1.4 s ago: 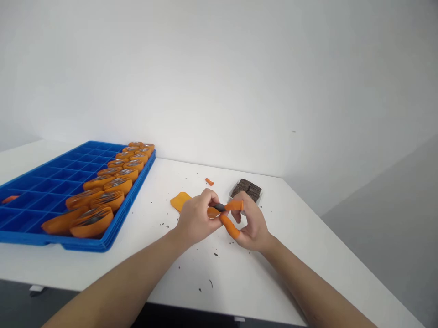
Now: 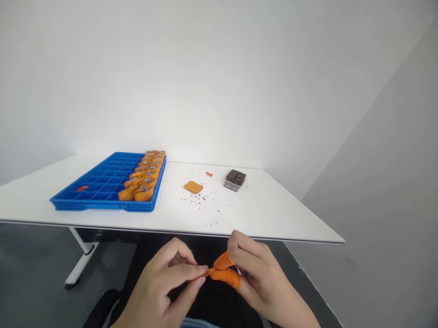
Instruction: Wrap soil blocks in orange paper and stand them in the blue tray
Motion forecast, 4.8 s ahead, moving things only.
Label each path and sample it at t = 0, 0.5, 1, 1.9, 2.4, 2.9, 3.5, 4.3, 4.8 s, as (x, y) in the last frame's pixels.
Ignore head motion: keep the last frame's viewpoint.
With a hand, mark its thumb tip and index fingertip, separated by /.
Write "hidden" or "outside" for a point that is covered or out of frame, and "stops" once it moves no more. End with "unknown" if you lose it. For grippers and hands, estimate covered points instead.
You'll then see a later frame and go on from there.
orange paper wrap with soil block: (209, 272) (196, 311) (205, 310) (202, 296) (128, 203) (118, 191) (126, 187) (123, 189) (128, 188)
left hand: (195, 272)/(209, 273) (185, 299)/(189, 312) (194, 302)/(199, 314) (190, 292)/(194, 301) (118, 205)/(120, 207) (108, 190)/(111, 190) (123, 185)/(126, 185) (120, 188)/(121, 190) (124, 189)/(124, 192)
right hand: (217, 264)/(223, 272) (204, 300)/(219, 312) (206, 316)/(221, 317) (198, 298)/(203, 289) (222, 278)/(212, 278) (220, 276)/(213, 283) (218, 276)/(212, 287) (215, 278)/(211, 291) unknown

